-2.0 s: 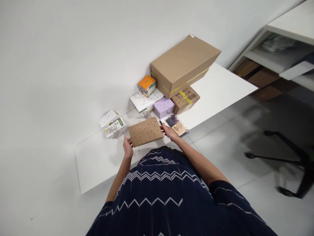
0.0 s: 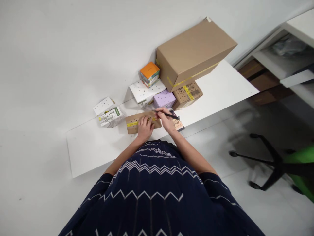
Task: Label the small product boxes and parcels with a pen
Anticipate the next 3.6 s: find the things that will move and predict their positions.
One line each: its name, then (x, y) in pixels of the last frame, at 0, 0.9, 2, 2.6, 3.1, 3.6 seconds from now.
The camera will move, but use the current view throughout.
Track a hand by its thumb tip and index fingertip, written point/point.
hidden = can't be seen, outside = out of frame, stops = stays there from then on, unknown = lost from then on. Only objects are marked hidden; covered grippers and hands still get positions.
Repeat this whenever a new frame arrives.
black pen: (169, 115) (159, 116) (159, 116) (170, 114) (162, 128) hidden
right hand: (159, 112)/(156, 111) (152, 115)/(152, 117) (152, 114)/(151, 116) (161, 111)/(159, 113) (163, 129)/(163, 127) (170, 124)/(176, 116)

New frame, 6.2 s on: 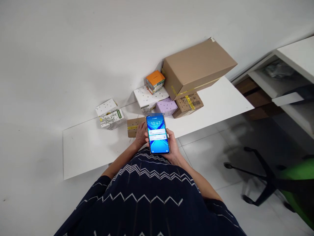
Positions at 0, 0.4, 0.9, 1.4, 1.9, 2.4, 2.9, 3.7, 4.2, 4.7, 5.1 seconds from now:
flat brown dotted parcel with yellow tape: hidden (144, 126) (144, 127) (145, 127) (133, 110) (128, 103) stops
smartphone with picture case: (158, 134) (175, 125) (171, 127) (174, 129) stops
small orange box: (155, 81) (155, 81) (155, 81) (155, 81) (155, 81) (155, 81) (156, 80) (141, 129) (145, 127) stops
right hand: (165, 128)/(151, 129) (174, 128)/(176, 125) (169, 129)/(172, 126) (157, 131)/(157, 128) (138, 124)/(137, 123) (149, 127)/(148, 127) (159, 128)/(160, 129) (157, 134)/(155, 134) stops

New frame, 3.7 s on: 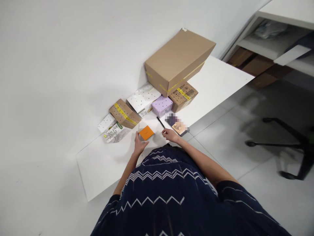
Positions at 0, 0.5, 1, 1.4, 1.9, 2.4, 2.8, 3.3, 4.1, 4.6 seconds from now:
black pen: (161, 123) (161, 123) (161, 123) (161, 123) (161, 123) (161, 123) (161, 123) (160, 125) (170, 128) (167, 129)
small orange box: (146, 134) (149, 131) (149, 131) (149, 131) (150, 131) (154, 133) (155, 132) (154, 133) (156, 129) (156, 130)
left hand: (148, 141)/(138, 131) (150, 137)/(146, 127) unknown
right hand: (163, 134)/(162, 134) (163, 133)/(161, 133) (163, 133)/(162, 134) (164, 133)/(162, 133) (163, 132)/(161, 131) (163, 132)/(161, 131) (161, 131)/(158, 132) (165, 130)/(166, 129) (162, 132)/(162, 133) (161, 133)/(162, 134)

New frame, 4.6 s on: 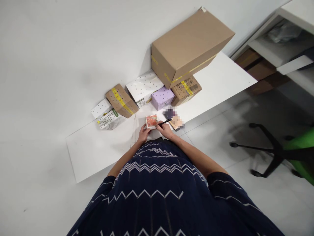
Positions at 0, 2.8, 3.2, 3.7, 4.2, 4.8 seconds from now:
smartphone with picture case: (174, 119) (156, 132) (157, 132) (157, 133) (161, 129) (173, 120)
small orange box: (152, 122) hidden hidden hidden (146, 121) (148, 122)
right hand: (157, 125)/(157, 127) (158, 124)/(148, 130) (160, 124)/(150, 129) (159, 123)/(149, 129) (163, 121)/(152, 125) (168, 123)/(170, 117)

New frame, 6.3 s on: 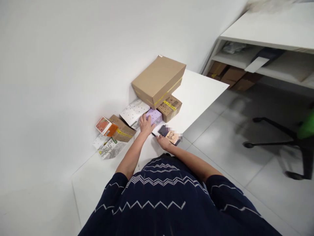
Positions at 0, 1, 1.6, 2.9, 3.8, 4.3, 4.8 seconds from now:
black pen: (155, 135) (153, 133) (154, 137) (154, 134) (159, 133) (158, 132) (167, 127)
small purple dotted box: (153, 118) (144, 137) (143, 145) (146, 142) (151, 145) (147, 140) (148, 142)
left hand: (157, 125)/(152, 118) (147, 147)/(136, 139) (136, 143)/(131, 140) (134, 140)/(138, 142) (138, 145)/(142, 145) unknown
right hand: (160, 141)/(157, 139) (154, 133)/(154, 137) (157, 138)/(157, 141) (155, 134)/(156, 137) (159, 134)/(161, 139) (157, 133)/(156, 135) (163, 125)/(161, 129)

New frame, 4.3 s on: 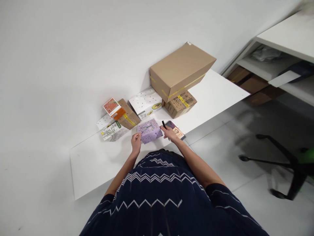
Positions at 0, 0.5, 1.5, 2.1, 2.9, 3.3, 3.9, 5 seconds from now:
black pen: (164, 125) (176, 122) (155, 129) (154, 129) (164, 124) (166, 138) (166, 138) hidden
smartphone with picture case: (176, 130) (176, 130) (176, 130) (176, 130) (176, 130) (172, 129) (172, 130) (149, 142)
right hand: (160, 126)/(159, 128) (170, 119)/(166, 123) (150, 130)/(148, 130) (149, 130)/(147, 130) (166, 131)/(166, 130) (170, 133)/(172, 129) (173, 129)/(173, 125) (153, 134)/(146, 140)

